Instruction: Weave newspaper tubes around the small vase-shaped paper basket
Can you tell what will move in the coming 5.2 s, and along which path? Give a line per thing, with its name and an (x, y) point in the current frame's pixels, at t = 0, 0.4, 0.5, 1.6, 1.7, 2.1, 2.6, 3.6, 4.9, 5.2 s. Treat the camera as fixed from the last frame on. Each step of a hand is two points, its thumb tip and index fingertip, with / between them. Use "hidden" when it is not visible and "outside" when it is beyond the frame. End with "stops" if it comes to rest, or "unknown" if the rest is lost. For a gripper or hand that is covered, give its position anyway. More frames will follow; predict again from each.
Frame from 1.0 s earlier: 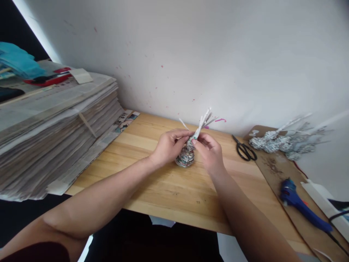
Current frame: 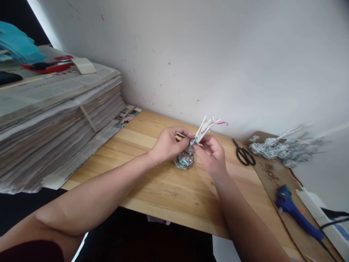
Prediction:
left hand: (189, 139)/(193, 139) (194, 142)/(192, 139) (194, 143)/(192, 141) (194, 142)/(193, 143) (195, 141)/(194, 143) (193, 142)/(196, 143) stops
right hand: (191, 146)/(197, 140) (192, 146)/(196, 139) (191, 148)/(194, 141) (201, 146)/(203, 145) (202, 145)/(204, 144) (203, 146)/(194, 141) (203, 146)/(196, 140) (204, 145)/(205, 153) (203, 147)/(198, 144) (206, 146)/(195, 139)

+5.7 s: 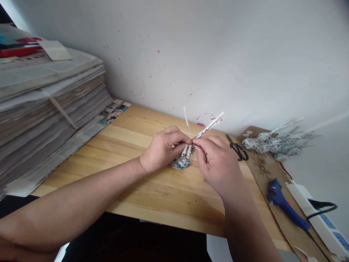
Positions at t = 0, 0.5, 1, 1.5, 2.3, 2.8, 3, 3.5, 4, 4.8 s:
woven newspaper vase with protruding tubes: (184, 155) (185, 156) (186, 157) (186, 157) (185, 153) (184, 154) (182, 153) (181, 153) (181, 155) (178, 150)
left hand: (188, 143)/(191, 144) (189, 145)/(191, 145) (190, 145)/(191, 146) (191, 143)/(189, 146) (196, 143)/(187, 143) (197, 142)/(186, 138) (196, 142)/(185, 139) (195, 142)/(186, 140) (193, 145)/(189, 147) (195, 142)/(181, 136)
right hand: (198, 147)/(189, 144) (201, 145)/(191, 145) (201, 143)/(194, 143) (202, 146)/(195, 148) (198, 141)/(193, 145) (195, 144)/(188, 144) (195, 150)/(187, 148) (189, 147)/(190, 144) (191, 149)/(187, 154) (183, 145)/(187, 141)

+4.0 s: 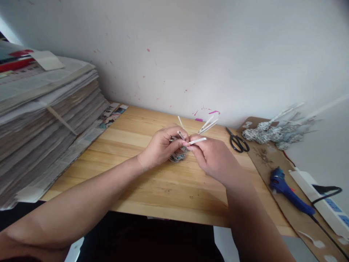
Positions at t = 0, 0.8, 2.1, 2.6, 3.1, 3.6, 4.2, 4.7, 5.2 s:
woven newspaper vase with protruding tubes: (179, 151) (176, 147) (177, 145) (178, 145) (178, 146) (178, 141) stops
left hand: (190, 141)/(187, 143) (191, 137)/(178, 133) (186, 129)/(179, 129) (189, 133)/(180, 132) (188, 131)/(178, 131) (185, 128)/(175, 128) stops
right hand: (189, 145)/(186, 150) (181, 142)/(184, 137) (182, 139)/(186, 137) (187, 134)/(187, 132) (189, 132)/(188, 131) (194, 129)/(194, 132) (192, 131)/(190, 132) (190, 134)/(189, 134) (188, 138)/(190, 138)

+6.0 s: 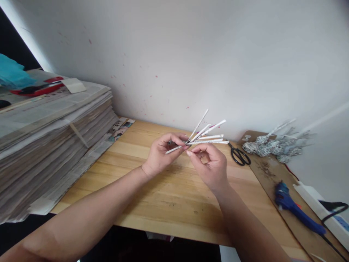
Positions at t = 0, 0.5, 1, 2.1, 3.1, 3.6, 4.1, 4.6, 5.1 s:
right hand: (190, 152)/(192, 153) (191, 153)/(191, 155) (192, 149)/(191, 145) (196, 151)/(189, 142) (196, 147)/(191, 143) (205, 140)/(200, 138) (191, 150)/(187, 148) (194, 146)/(192, 138) (203, 143)/(202, 136)

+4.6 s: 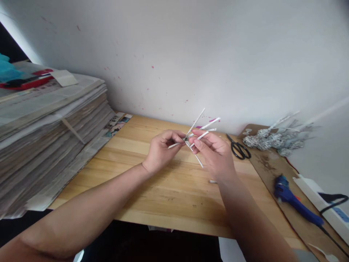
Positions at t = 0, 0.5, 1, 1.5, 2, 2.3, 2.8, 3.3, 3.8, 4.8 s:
right hand: (192, 140)/(191, 132) (201, 137)/(201, 130) (197, 142)/(188, 130) (194, 142)/(186, 136) (193, 142)/(190, 137) (194, 144)/(190, 142) (193, 143)/(189, 142) (193, 144)/(187, 143) (192, 140)/(190, 140) (192, 143)/(187, 139)

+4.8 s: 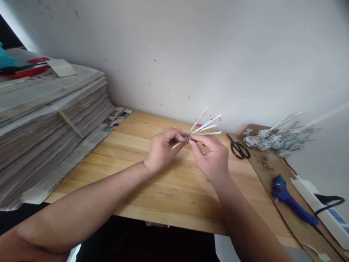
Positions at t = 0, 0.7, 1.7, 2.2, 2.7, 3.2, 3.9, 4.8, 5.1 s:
woven newspaper vase with protruding tubes: (185, 138) (186, 136) (186, 139) (186, 140) (186, 138) (185, 145) (186, 146) (182, 157) (182, 153)
left hand: (187, 142)/(183, 144) (187, 140)/(182, 141) (189, 144)/(185, 146) (189, 144)/(187, 142) (189, 143)/(185, 144) (189, 142)/(183, 142) (190, 140)/(182, 140) (186, 141)/(178, 139) (188, 141)/(181, 140)
right hand: (193, 141)/(188, 137) (192, 139)/(189, 136) (192, 140)/(189, 141) (188, 141)/(191, 142) (192, 140)/(191, 143) (192, 141)/(192, 140) (193, 141)/(194, 140) (193, 142)/(191, 141) (188, 145)/(192, 144)

